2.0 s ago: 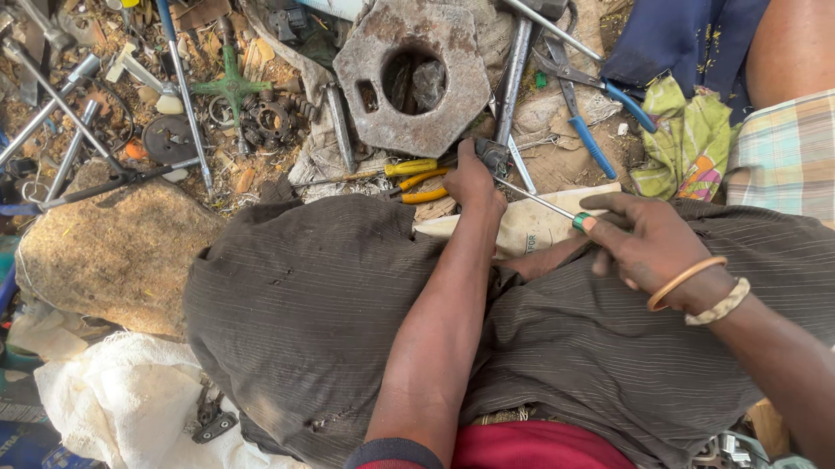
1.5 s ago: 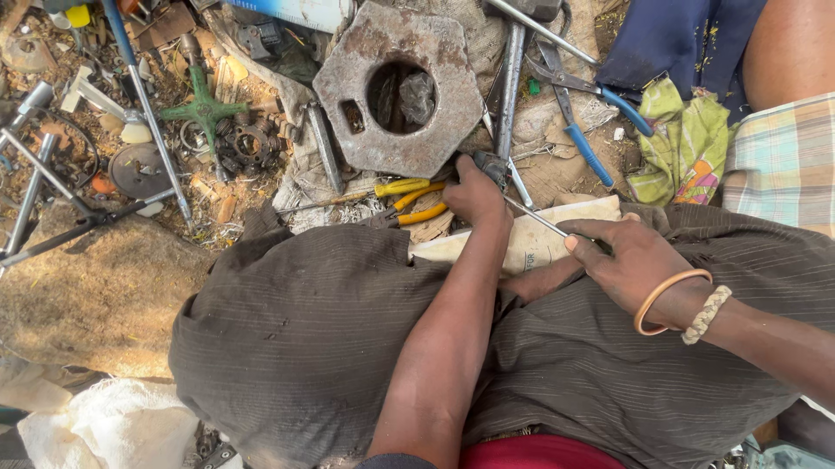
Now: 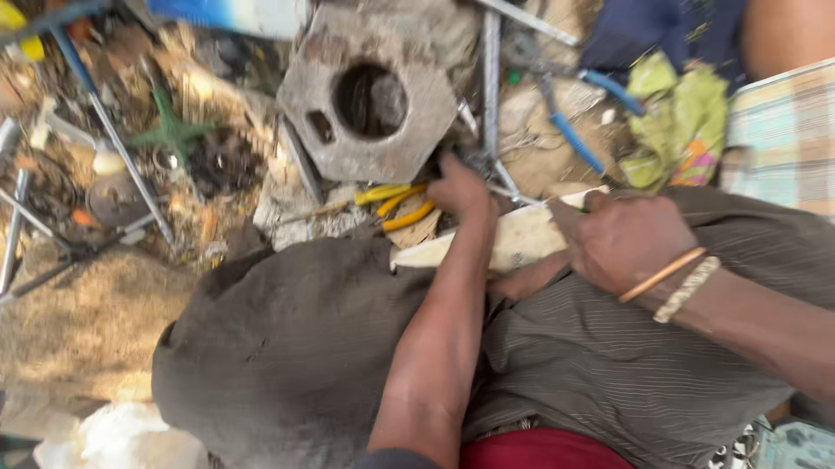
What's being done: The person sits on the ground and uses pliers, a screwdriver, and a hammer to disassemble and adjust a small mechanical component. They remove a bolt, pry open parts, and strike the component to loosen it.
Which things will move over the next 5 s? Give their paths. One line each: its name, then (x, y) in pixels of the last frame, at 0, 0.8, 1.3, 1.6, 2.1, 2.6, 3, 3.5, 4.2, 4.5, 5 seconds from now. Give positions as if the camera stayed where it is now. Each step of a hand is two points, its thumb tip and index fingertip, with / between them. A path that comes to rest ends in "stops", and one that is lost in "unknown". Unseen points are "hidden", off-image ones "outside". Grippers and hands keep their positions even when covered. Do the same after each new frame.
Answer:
small dark metal carburetor: (472, 162) (473, 160) (464, 155) (475, 161) (474, 157) (478, 166) (465, 162) (483, 173) (459, 173) (481, 185) (450, 177)
green-handled screwdriver: (574, 208) (568, 228) (549, 221) (563, 230) (563, 219) (555, 229) (589, 206) (525, 168) (545, 213) (551, 202) (571, 254)
left hand: (445, 150)/(461, 173) (443, 146)/(459, 168) (443, 142)/(455, 157) (448, 148)/(463, 175) (449, 141)/(463, 170) (454, 151)/(467, 178) (436, 142)/(449, 140) (452, 155)/(473, 154) (435, 138)/(442, 142) (444, 148)/(466, 154) (419, 154)/(431, 161)
right hand: (564, 240)/(557, 210) (561, 220)/(559, 221) (547, 242)/(544, 211) (569, 225)/(561, 234) (567, 223)/(560, 216) (565, 250)/(559, 213) (589, 215)/(589, 192) (486, 210)/(525, 157) (547, 233)/(550, 196) (548, 221)/(555, 187) (571, 275)/(575, 242)

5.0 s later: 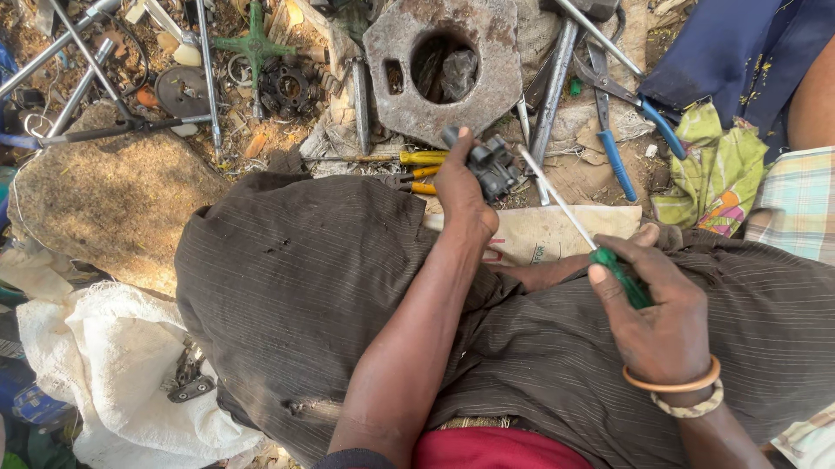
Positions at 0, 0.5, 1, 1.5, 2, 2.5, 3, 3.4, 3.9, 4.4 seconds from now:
small dark metal carburetor: (489, 167) (472, 173) (442, 97) (446, 92) (453, 88) (452, 90) (448, 87) (446, 90) (445, 106) (426, 86)
green-handled screwdriver: (596, 250) (570, 297) (523, 219) (518, 210) (516, 221) (520, 218) (518, 205) (514, 211) (529, 209) (521, 186)
left hand: (467, 137)/(476, 147) (440, 148)/(456, 147) (406, 79)/(420, 74) (407, 76)/(421, 74) (411, 83)/(428, 70) (409, 84)/(427, 74) (410, 79)/(430, 72) (409, 75)/(441, 64) (409, 90)/(432, 84) (389, 71)/(410, 60)
right hand: (592, 270)/(602, 240) (572, 311)/(587, 287) (525, 239)/(540, 215) (518, 230)/(532, 205) (520, 239)/(535, 214) (522, 235)/(536, 208) (525, 226)/(527, 199) (518, 210)/(509, 208) (504, 225)/(517, 188) (506, 214)/(517, 184)

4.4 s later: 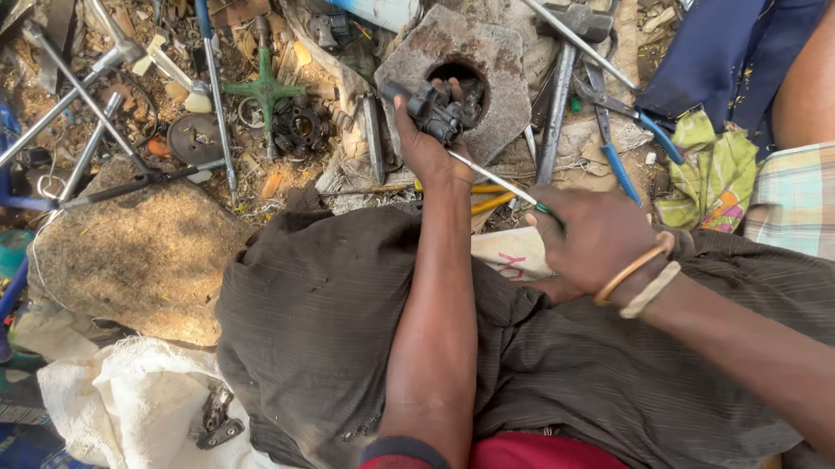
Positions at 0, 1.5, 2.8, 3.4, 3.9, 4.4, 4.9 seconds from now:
small dark metal carburetor: (432, 112) (427, 119) (429, 122) (430, 118) (435, 112) (453, 107) (459, 105)
green-handled screwdriver: (539, 205) (553, 229) (545, 228) (569, 193) (570, 186) (600, 134) (603, 128)
left hand: (396, 101)/(414, 88) (392, 107)/(422, 87) (392, 112)/(422, 89) (394, 118)/(409, 94) (399, 112)/(417, 89) (415, 113)/(441, 85) (422, 109)/(449, 82)
right hand: (528, 232)/(534, 203) (544, 247)/(547, 221) (553, 240)/(549, 220) (593, 219)/(616, 190) (598, 207)/(635, 163) (556, 140)/(599, 101) (554, 132)/(618, 78)

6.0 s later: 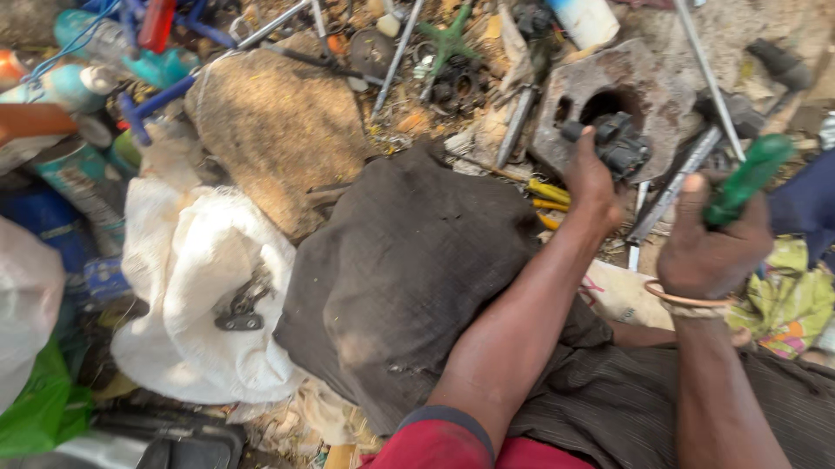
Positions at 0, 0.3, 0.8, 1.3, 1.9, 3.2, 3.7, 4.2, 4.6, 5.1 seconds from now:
small dark metal carburetor: (616, 145) (635, 137) (655, 158) (645, 159) (602, 132) (587, 130) (584, 130) (589, 127) (585, 131) (599, 140)
green-handled screwdriver: (720, 208) (522, 312) (722, 224) (688, 210) (734, 257) (682, 273) (687, 267) (688, 270) (703, 255) (769, 220)
left hand: (589, 130)/(600, 131) (613, 117)/(624, 121) (642, 128)/(656, 124) (629, 130)/(640, 137) (587, 105)/(604, 103) (552, 111)/(590, 96) (558, 109)/(591, 94) (560, 109)/(587, 99) (556, 111)/(587, 94) (568, 122)/(602, 109)
right hand: (688, 173)/(697, 180) (549, 262)/(563, 244) (688, 195)/(720, 176) (647, 200)/(698, 177) (793, 242)/outside (710, 319)/(730, 306) (711, 307)/(732, 298) (720, 310)/(732, 302) (729, 285)/(746, 280) (732, 190)/(769, 196)

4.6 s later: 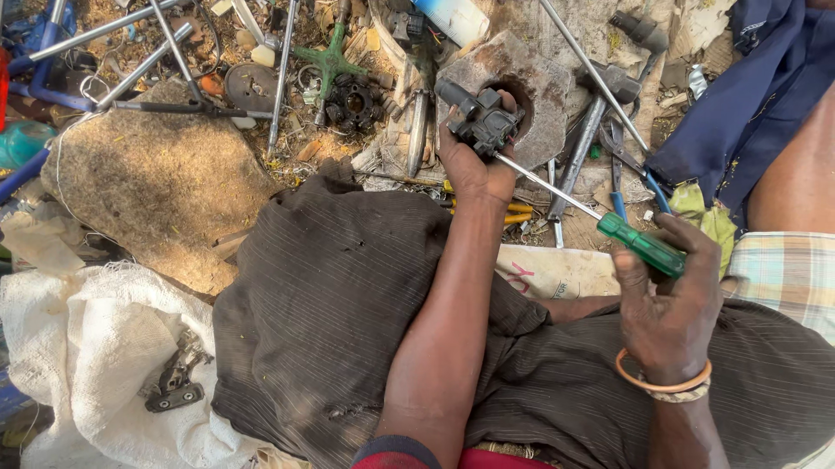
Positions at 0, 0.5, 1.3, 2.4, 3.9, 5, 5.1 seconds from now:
small dark metal carburetor: (483, 122) (499, 128) (494, 127) (528, 134) (499, 138) (503, 89) (497, 59)
green-handled screwdriver: (603, 221) (644, 180) (628, 185) (569, 189) (546, 269) (574, 194) (574, 194)
long steel rod wrench: (581, 55) (581, 55) (581, 55) (581, 55) (581, 55) (580, 4) (561, 5)
left hand: (451, 109)/(475, 88) (466, 116)/(494, 98) (453, 126)/(483, 105) (492, 116)/(526, 119) (473, 111)/(477, 107) (498, 118)/(495, 59) (498, 95)/(484, 39)
right hand: (629, 246)/(643, 237) (609, 158)/(641, 157) (579, 168)/(649, 138) (547, 172)/(561, 167) (526, 291)/(535, 273) (608, 117)/(629, 100) (596, 123)/(613, 122)

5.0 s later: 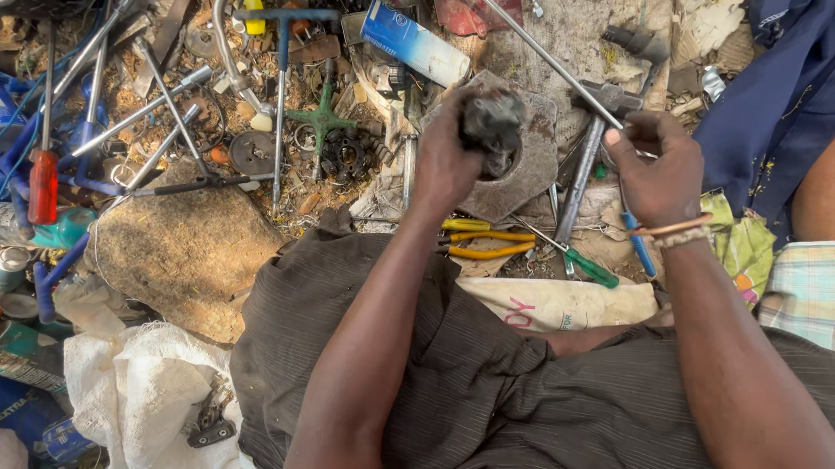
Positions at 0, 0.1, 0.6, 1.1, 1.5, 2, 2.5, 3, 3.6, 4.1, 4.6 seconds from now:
small dark metal carburetor: (492, 124) (482, 96) (491, 101) (494, 93) (495, 91) (488, 89) (468, 139) (464, 133) (470, 135) (468, 133) (463, 133)
steel hammer with metal handle: (587, 156) (587, 156) (608, 150) (613, 199) (607, 141) (600, 137) (595, 170) (629, 162) (545, 167) (581, 175) (637, 119)
left hand: (490, 152)/(480, 97) (488, 130)/(467, 79) (480, 127)/(472, 74) (487, 117)/(468, 75) (484, 119)/(472, 78) (486, 120)/(461, 69) (458, 161)/(451, 128) (457, 161)/(443, 123) (460, 157)/(447, 128) (456, 163)/(443, 125) (435, 149)/(437, 111)
right hand: (604, 142)/(630, 120) (599, 143)/(621, 138) (602, 149)/(594, 147) (595, 220)/(596, 213) (571, 170)/(602, 140) (576, 183)/(606, 137) (572, 208)/(584, 164) (572, 201)/(588, 154) (546, 200)/(557, 163) (566, 220)/(577, 182) (627, 142)/(653, 114)

